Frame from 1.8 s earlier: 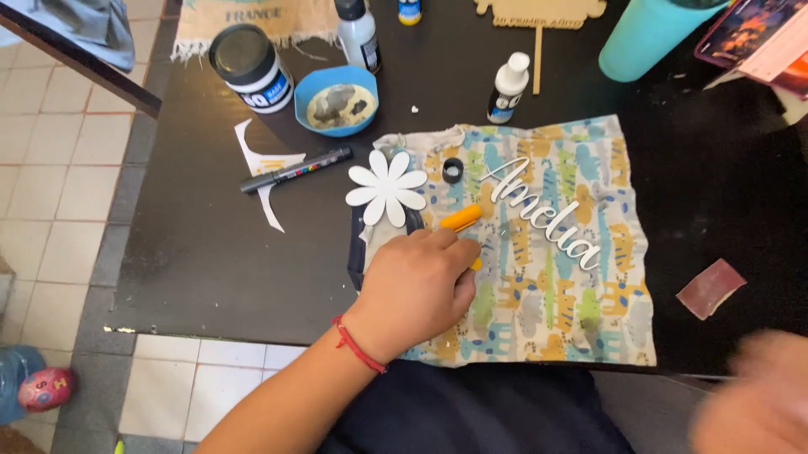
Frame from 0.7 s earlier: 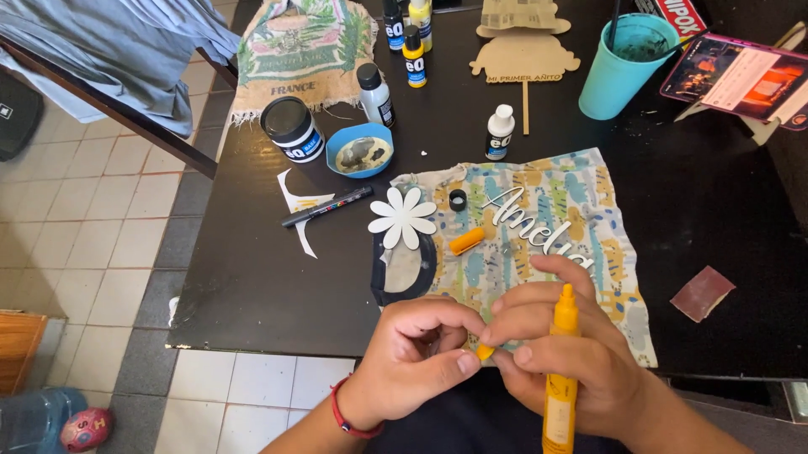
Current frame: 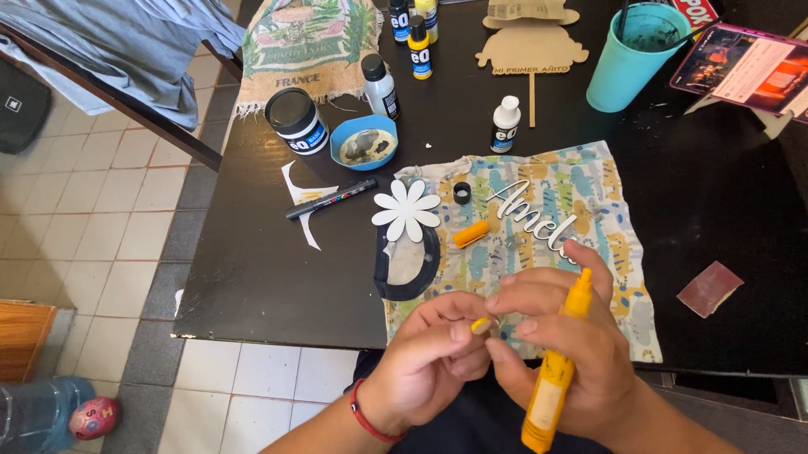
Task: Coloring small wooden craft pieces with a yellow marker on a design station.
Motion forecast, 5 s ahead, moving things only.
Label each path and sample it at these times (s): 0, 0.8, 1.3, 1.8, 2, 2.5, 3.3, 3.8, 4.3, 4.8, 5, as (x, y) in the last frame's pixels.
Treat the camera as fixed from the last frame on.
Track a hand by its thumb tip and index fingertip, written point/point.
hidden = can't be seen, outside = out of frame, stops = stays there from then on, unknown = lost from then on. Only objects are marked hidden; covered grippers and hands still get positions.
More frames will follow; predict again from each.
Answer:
small yellow wooden disc: (481, 324) (482, 369) (462, 359) (456, 357) (456, 358) (455, 358) (456, 362) (455, 363) (457, 363) (461, 356) (458, 355)
yellow paint marker: (557, 363) (556, 406) (617, 420) (565, 426) (558, 426) (561, 421) (560, 421) (556, 426) (558, 420) (538, 425) (556, 425)
left hand: (468, 331)/(489, 316) (472, 353)/(476, 350) (442, 354)/(451, 358) (440, 356)/(447, 357) (441, 357)/(448, 358) (439, 357)/(446, 358) (438, 357)/(447, 361) (444, 362)/(447, 361) stops
right hand: (494, 337)/(527, 339) (502, 355)/(520, 396) (580, 400)/(570, 379) (535, 429)/(535, 389) (524, 423)/(523, 387) (525, 418)/(524, 382) (525, 421)/(526, 384) (524, 430)/(523, 391) (524, 418)/(522, 383) (513, 433)/(508, 389) (524, 433)/(523, 393)

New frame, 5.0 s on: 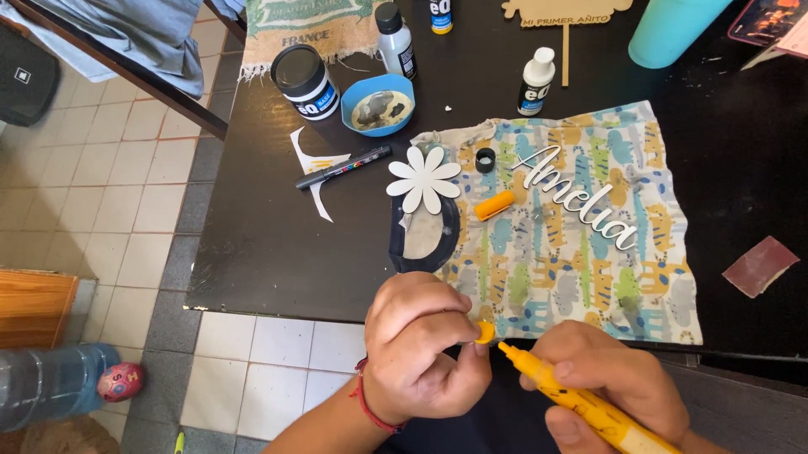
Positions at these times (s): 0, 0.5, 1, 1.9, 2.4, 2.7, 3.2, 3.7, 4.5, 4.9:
small yellow wooden disc: (485, 332) (482, 336) (476, 333) (458, 338) (454, 345) (466, 356) (489, 369) (489, 367) (492, 342) (490, 340)
yellow paint marker: (592, 409) (586, 406) (571, 405) (579, 389) (585, 384) (568, 381) (575, 395) (583, 406) (577, 422) (574, 418)
left hand: (475, 336)/(474, 332) (471, 336)/(471, 334) (465, 336)/(464, 332) (450, 342)/(450, 338) (449, 344)/(442, 341) (466, 356)/(457, 347) (494, 374)/(481, 353) (491, 354)/(489, 358) (467, 331)/(483, 331) (465, 330)/(483, 332)
right hand: (556, 416)/(556, 373) (553, 409)/(550, 368) (536, 401)/(535, 364) (533, 384)/(532, 346) (541, 379)/(547, 336) (502, 375)/(544, 357) (510, 375)/(555, 373) (513, 380)/(558, 386) (535, 409)/(573, 393) (530, 399)/(564, 385)

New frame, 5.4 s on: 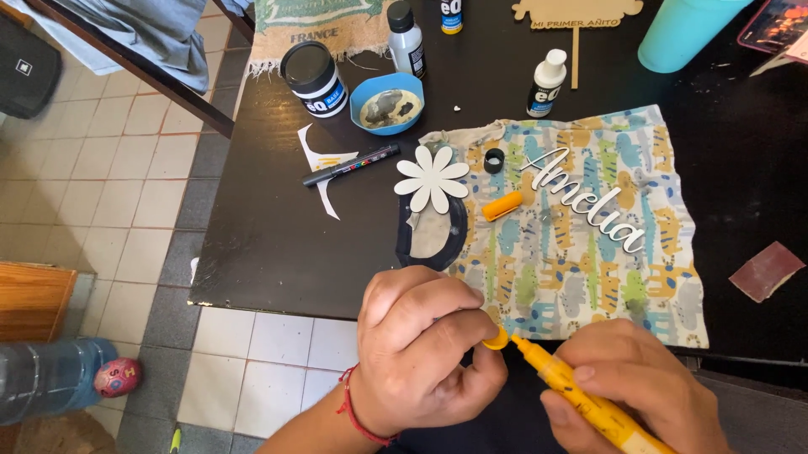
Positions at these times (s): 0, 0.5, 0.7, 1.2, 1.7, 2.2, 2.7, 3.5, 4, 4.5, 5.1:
small yellow wooden disc: (497, 339) (500, 342) (505, 340) (505, 346) (506, 352) (508, 359) (507, 352) (506, 357) (507, 357) (505, 352) (514, 358)
yellow paint marker: (597, 407) (602, 413) (590, 417) (607, 414) (615, 407) (623, 424) (612, 419) (616, 407) (619, 416) (638, 375) (633, 339)
left hand: (474, 324)/(490, 330) (481, 329)/(492, 334) (484, 331)/(496, 335) (492, 333)/(499, 339) (498, 337)/(501, 340) (505, 345)/(503, 347) (500, 337)/(503, 341) (501, 343)/(503, 345) (503, 344)/(502, 344) (517, 354)/(508, 343) (516, 346)/(512, 346)
right hand: (545, 391)/(582, 375) (552, 398)/(589, 380) (541, 400)/(577, 383) (556, 398)/(592, 378) (564, 397)/(603, 377) (568, 417)/(608, 387) (562, 418)/(601, 388) (572, 403)/(602, 371) (569, 403)/(598, 374) (569, 356)/(603, 340) (591, 348)/(591, 292)

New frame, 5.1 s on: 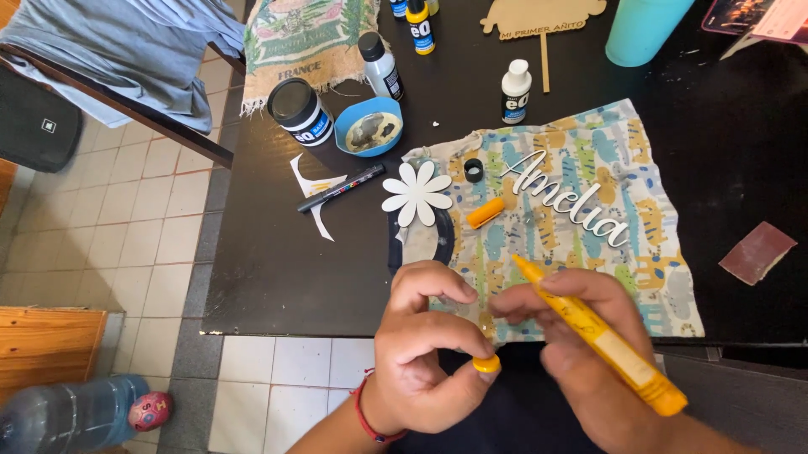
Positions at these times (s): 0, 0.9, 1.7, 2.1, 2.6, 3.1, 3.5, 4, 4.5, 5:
small yellow wooden disc: (486, 363) (461, 335) (480, 344) (477, 343) (458, 368) (478, 372) (483, 366) stops
yellow paint marker: (598, 335) (653, 371) (610, 385) (659, 373) (549, 424) (550, 427) (547, 420) (561, 415) (567, 409) (558, 414)
left hand: (487, 352)/(483, 352) (475, 346)/(466, 330) (497, 353)/(486, 341) (497, 353)/(486, 340) (483, 382)/(462, 362) (497, 365)/(483, 358) (496, 353)/(489, 353) stops
right hand: (559, 348)/(557, 294) (616, 378)/(561, 356) (559, 426)/(524, 365) (566, 450)/(642, 415) (555, 389)/(579, 396) (627, 453)/(590, 418) outside/(573, 406) (608, 443)/(571, 395) (594, 437)/(576, 385) (606, 442)/(564, 390)

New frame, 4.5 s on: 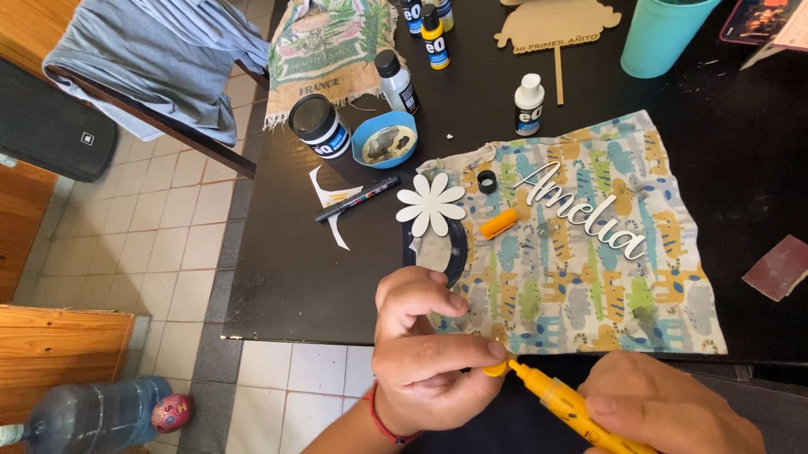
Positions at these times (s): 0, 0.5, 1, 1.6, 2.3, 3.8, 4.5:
small yellow wooden disc: (496, 368) (494, 368) (494, 368) (494, 370) (496, 363) (484, 363) (475, 356)
yellow paint marker: (579, 417) (570, 422) (581, 418) (582, 417) (559, 424) (655, 404) (632, 399)
left hand: (504, 355)/(501, 355) (504, 354)/(499, 354) (503, 354)/(496, 355) (502, 355)/(496, 354) (509, 349)/(497, 349) (504, 364)/(490, 352) (480, 368)/(491, 353)
right hand: (608, 447)/(589, 394) (618, 451)/(577, 398) (618, 451)/(593, 401) (581, 447)/(585, 391) outside/(579, 412) (653, 397)/(593, 383) outside/(647, 428)

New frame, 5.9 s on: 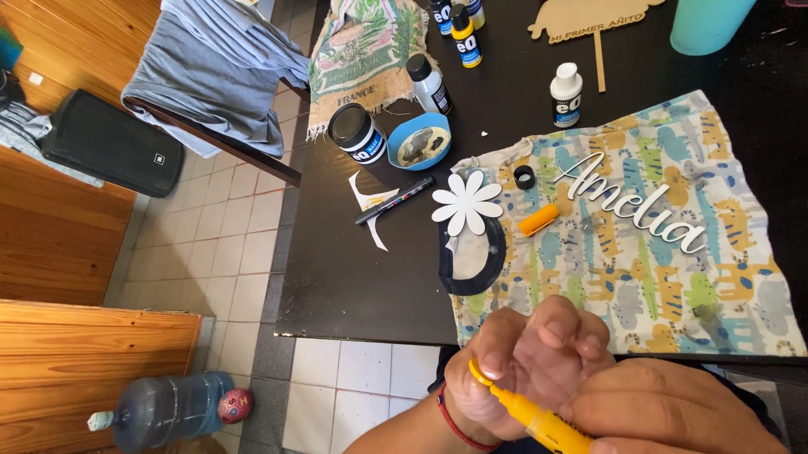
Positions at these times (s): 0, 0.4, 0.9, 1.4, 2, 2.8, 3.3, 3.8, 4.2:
small yellow wooden disc: (480, 372) (487, 370) (492, 371) (496, 370) (507, 373) (511, 376) (509, 374) (515, 371) (527, 374)
yellow paint marker: (555, 433) (565, 432) (571, 432) (574, 432) (586, 439) (587, 439) (588, 438) (592, 433) (595, 434)
left hand: (483, 381)/(488, 372) (494, 371)/(496, 370) (505, 367)/(504, 374) (502, 375)/(510, 369) (516, 387)/(520, 371) (518, 391)/(523, 374) (520, 388)/(524, 371) (526, 385)/(531, 368) (538, 388)/(541, 368)
right hand: outside/(586, 453) outside/(592, 442) outside/(602, 443) outside/(607, 449) outside/(618, 444) outside/(628, 453) outside/(628, 451) outside/(636, 448) outside/(639, 450)

